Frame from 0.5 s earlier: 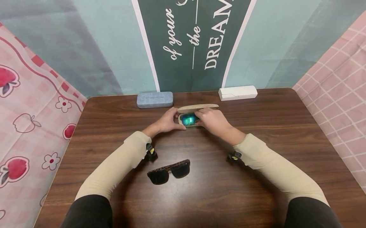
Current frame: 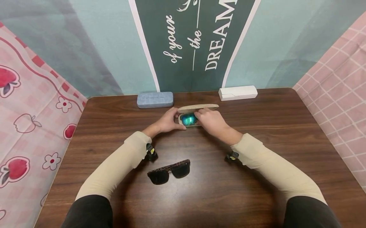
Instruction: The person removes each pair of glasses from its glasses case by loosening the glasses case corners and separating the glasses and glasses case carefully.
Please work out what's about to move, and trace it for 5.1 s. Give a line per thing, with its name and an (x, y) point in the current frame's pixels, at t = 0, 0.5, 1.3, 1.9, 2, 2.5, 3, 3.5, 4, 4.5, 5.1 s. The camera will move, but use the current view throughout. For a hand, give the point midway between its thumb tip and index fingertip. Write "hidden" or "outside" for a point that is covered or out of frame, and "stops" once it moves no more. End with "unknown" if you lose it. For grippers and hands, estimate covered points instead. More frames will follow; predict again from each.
blue-green mirrored sunglasses: (198, 118) (199, 120) (199, 120) (199, 120) (199, 121) (200, 121) (201, 122) (201, 121) (203, 125) (206, 131) (209, 143)
right hand: (200, 118) (203, 116) (203, 118) (203, 118) (204, 119) (205, 119) (205, 119) (207, 118) (209, 122) (213, 128) (215, 141)

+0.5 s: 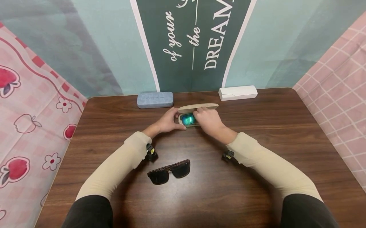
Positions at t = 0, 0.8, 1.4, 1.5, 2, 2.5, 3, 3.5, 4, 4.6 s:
blue-green mirrored sunglasses: (198, 118) (198, 119) (198, 119) (198, 119) (199, 119) (200, 120) (200, 119) (202, 123) (205, 129) (208, 141)
right hand: (202, 114) (202, 116) (202, 116) (203, 116) (204, 117) (204, 117) (206, 115) (208, 119) (212, 125) (213, 138)

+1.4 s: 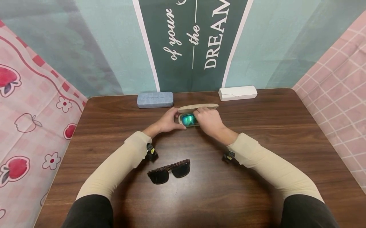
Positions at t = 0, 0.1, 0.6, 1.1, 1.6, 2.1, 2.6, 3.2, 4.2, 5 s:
blue-green mirrored sunglasses: (198, 118) (199, 119) (200, 119) (200, 119) (200, 117) (202, 121) (205, 127) (208, 139) (212, 157) (213, 161)
right hand: (203, 114) (203, 115) (205, 115) (204, 115) (206, 113) (208, 116) (212, 122) (214, 134) (218, 152) (220, 157)

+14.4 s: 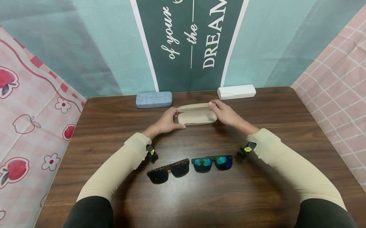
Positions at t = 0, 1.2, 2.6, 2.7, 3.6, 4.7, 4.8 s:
right hand: (214, 101) (214, 104) (215, 107) stops

